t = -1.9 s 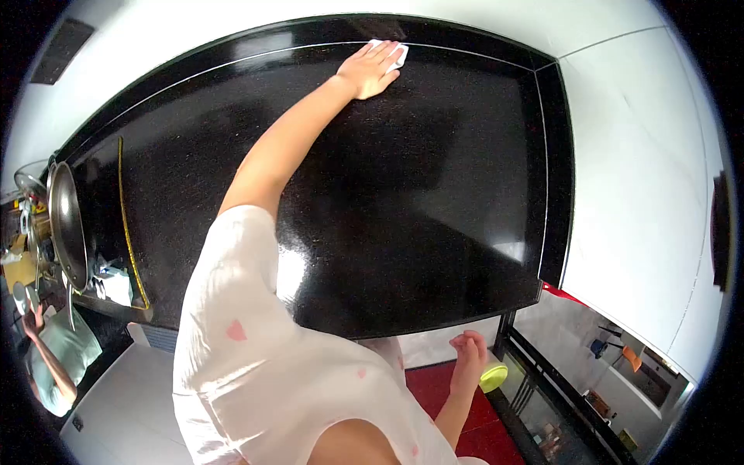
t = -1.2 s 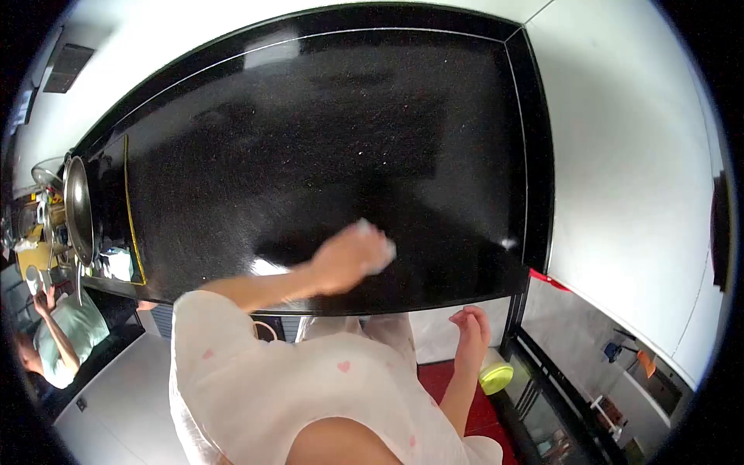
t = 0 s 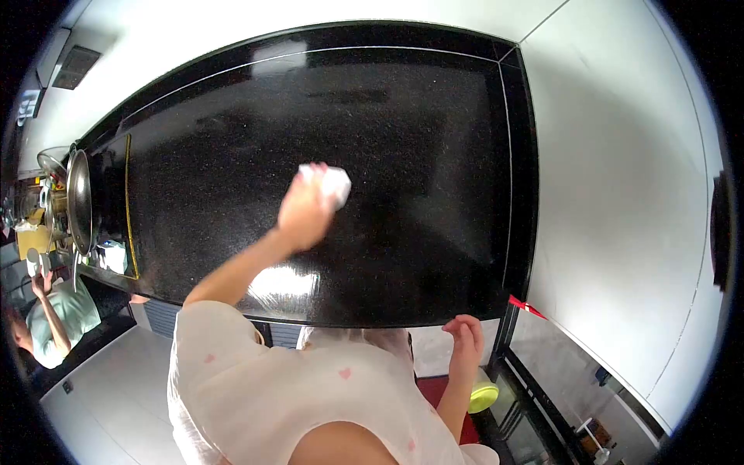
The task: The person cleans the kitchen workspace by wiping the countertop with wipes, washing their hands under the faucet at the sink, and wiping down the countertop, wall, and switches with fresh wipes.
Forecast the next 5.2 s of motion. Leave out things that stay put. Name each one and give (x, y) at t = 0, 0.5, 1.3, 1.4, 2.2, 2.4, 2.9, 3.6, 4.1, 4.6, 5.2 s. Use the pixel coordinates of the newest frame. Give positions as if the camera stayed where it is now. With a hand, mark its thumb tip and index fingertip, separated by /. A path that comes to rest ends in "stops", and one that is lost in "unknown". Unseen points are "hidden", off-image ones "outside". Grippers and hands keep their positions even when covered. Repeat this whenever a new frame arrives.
white wipe: (329, 185) (257, 86) (427, 60) (425, 98) (423, 56) (449, 67) (445, 302) (535, 106) (469, 298) (520, 80) (514, 269)
left hand: (328, 200)/(333, 178) (273, 91)/(258, 87) (428, 82)/(434, 63) (417, 124)/(434, 106) (429, 74)/(437, 58) (448, 88)/(460, 75) (425, 320)/(448, 314) (528, 125)/(540, 113) (454, 311)/(474, 302) (523, 97)/(525, 78) (492, 287)/(514, 279)
right hand: (462, 324)/(458, 318) (478, 318)/(474, 312) (487, 324)/(484, 317) (487, 330)/(482, 324) (494, 329)/(489, 324) (493, 332)/(488, 327) (500, 345)/(496, 340) (524, 354)/(521, 350) (519, 346)/(517, 340) (520, 354)/(518, 349) (492, 379)/(489, 374)

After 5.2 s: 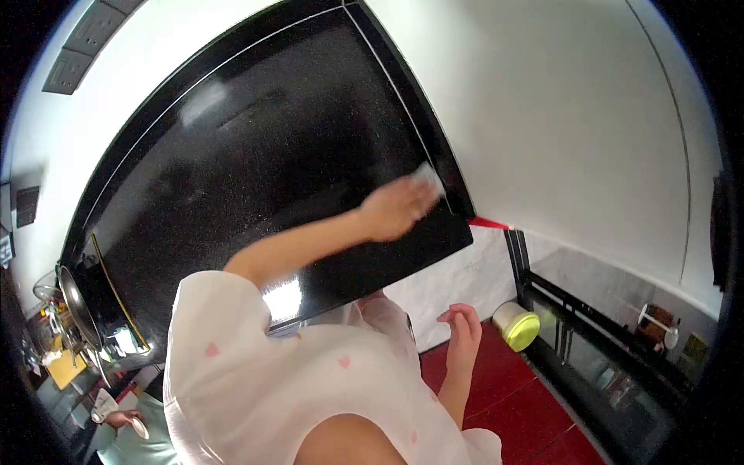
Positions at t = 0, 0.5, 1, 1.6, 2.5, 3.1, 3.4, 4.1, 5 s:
white wipe: (428, 183) (430, 205) (452, 220) (432, 256) (170, 364) (131, 368) (116, 371) (100, 361) (105, 384)
left hand: (413, 213)/(434, 193) (419, 231)/(440, 213) (449, 247)/(459, 220) (418, 278)/(436, 261) (180, 380)/(174, 366) (140, 376)/(133, 368) (123, 377)/(118, 371) (105, 365)/(100, 359) (104, 384)/(101, 377)
right hand: (458, 314)/(451, 309) (459, 334)/(453, 326) (469, 345)/(464, 338) (457, 333)/(450, 326) (193, 369)/(190, 366) (111, 361)/(114, 357) (82, 381)/(80, 373) (71, 378)/(71, 376) (76, 381)/(74, 374)

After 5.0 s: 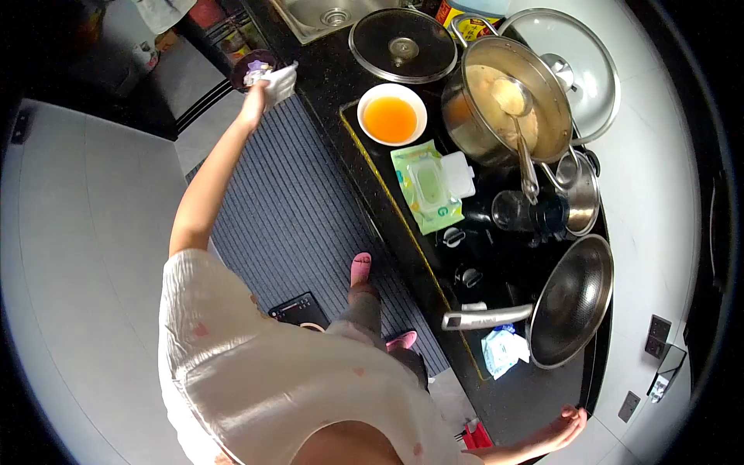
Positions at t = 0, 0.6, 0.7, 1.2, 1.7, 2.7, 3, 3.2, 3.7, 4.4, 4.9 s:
white wipe: (277, 85) (492, 462) (505, 461) (521, 453) (598, 314) (609, 317) (614, 296) (612, 308) (603, 382) (592, 414) (562, 443)
left hand: (276, 81)/(295, 70) outside/(500, 452) (509, 463)/(517, 451) (527, 448)/(530, 442) (596, 320)/(596, 315) (610, 317)/(607, 313) (613, 298)/(611, 293) (611, 310)/(610, 306) (602, 382)/(602, 380) (591, 414)/(591, 413) (560, 444)/(560, 444)
right hand: (576, 420)/(582, 406) outside/(511, 450) (512, 462)/(518, 453) (511, 464)/(523, 460) (518, 441)/(519, 438) (526, 443)/(526, 440) (526, 447)/(525, 445) (525, 446)/(524, 444) (523, 461)/(523, 459) outside outside

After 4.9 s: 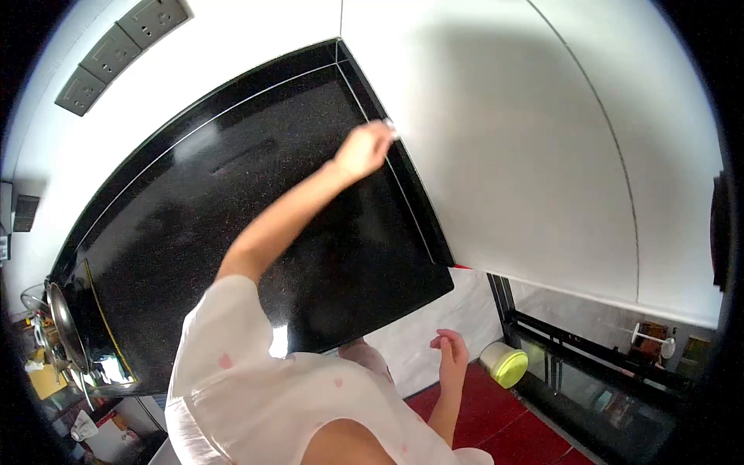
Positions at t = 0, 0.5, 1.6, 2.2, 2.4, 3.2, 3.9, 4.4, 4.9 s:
white wipe: (389, 129) (440, 302) (122, 175) (196, 108) (229, 92) (332, 56) (340, 46) (355, 83) (355, 83)
left hand: (388, 136)/(391, 136) (427, 298)/(437, 296) (122, 179)/(121, 177) (194, 116)/(194, 113) (225, 101)/(227, 95) (326, 65)/(327, 61) (340, 52)/(338, 49) (358, 91)/(354, 86) (355, 87)/(356, 85)
right hand: (445, 338)/(439, 334) (480, 350)/(474, 343) (253, 342)/(253, 337) (401, 314)/(395, 310) (415, 310)/(412, 303) (458, 310)/(453, 304) (462, 315)/(458, 313) (467, 334)/(462, 331) (474, 343)/(470, 339)

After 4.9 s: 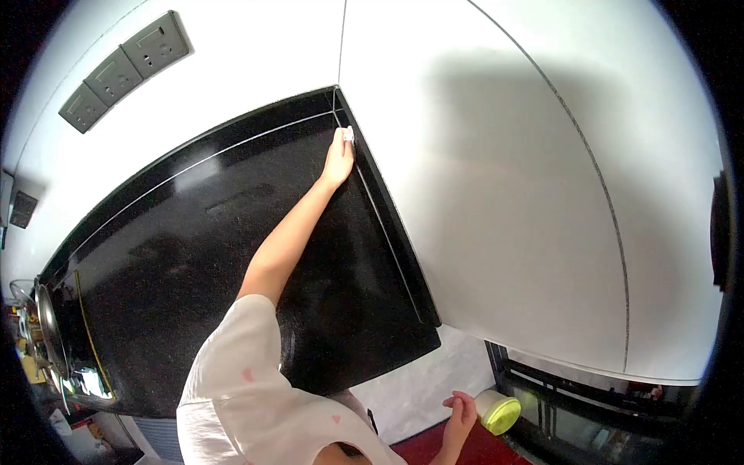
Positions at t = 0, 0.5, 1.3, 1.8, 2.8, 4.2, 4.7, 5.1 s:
white wipe: (349, 135) (375, 194) (452, 399) (290, 413) outside outside (141, 452) (177, 434)
left hand: (349, 139)/(350, 137) (374, 199)/(377, 195) (447, 393)/(459, 379) (280, 412)/(276, 401) outside/(170, 463) outside (136, 452)/(138, 450) (133, 391)/(129, 376)
right hand: (458, 398)/(454, 395) (457, 401)/(452, 396) (473, 415)/(468, 409) (319, 432)/(321, 423) outside/(167, 460) unknown

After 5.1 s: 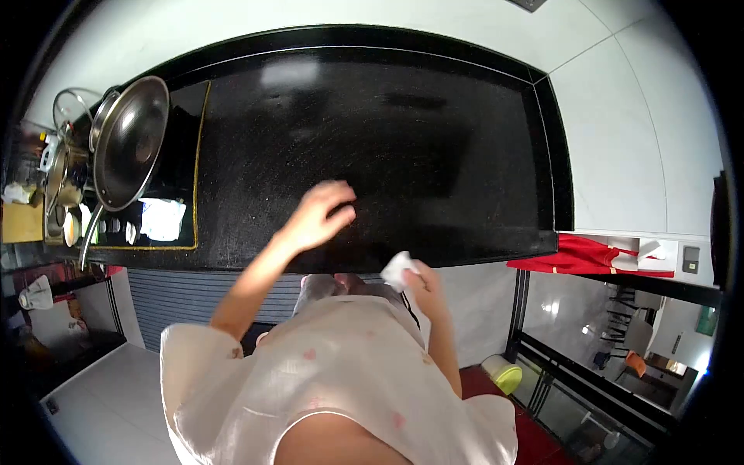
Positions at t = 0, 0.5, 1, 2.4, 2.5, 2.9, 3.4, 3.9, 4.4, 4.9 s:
white wipe: (399, 271) (471, 273) (481, 270) (478, 277) (476, 276) (476, 292) (477, 290) (460, 250) (434, 234) (393, 214)
left hand: (349, 208)/(347, 191) (412, 193)/(422, 166) (412, 171)/(418, 155) (404, 193)/(390, 191) (394, 192)/(381, 187) (349, 125)/(330, 99) (417, 225)/(424, 212) (305, 154)/(317, 149) (264, 206)/(272, 235) (250, 247)/(249, 245)
right hand: (405, 272)/(405, 275) (478, 271)/(469, 275) (486, 271)/(476, 271) (484, 279)/(474, 278) (483, 278)/(473, 277) (482, 293)/(474, 290) (484, 290)/(474, 288) (467, 252)/(458, 249) (441, 233)/(432, 231) (400, 211)/(389, 214)

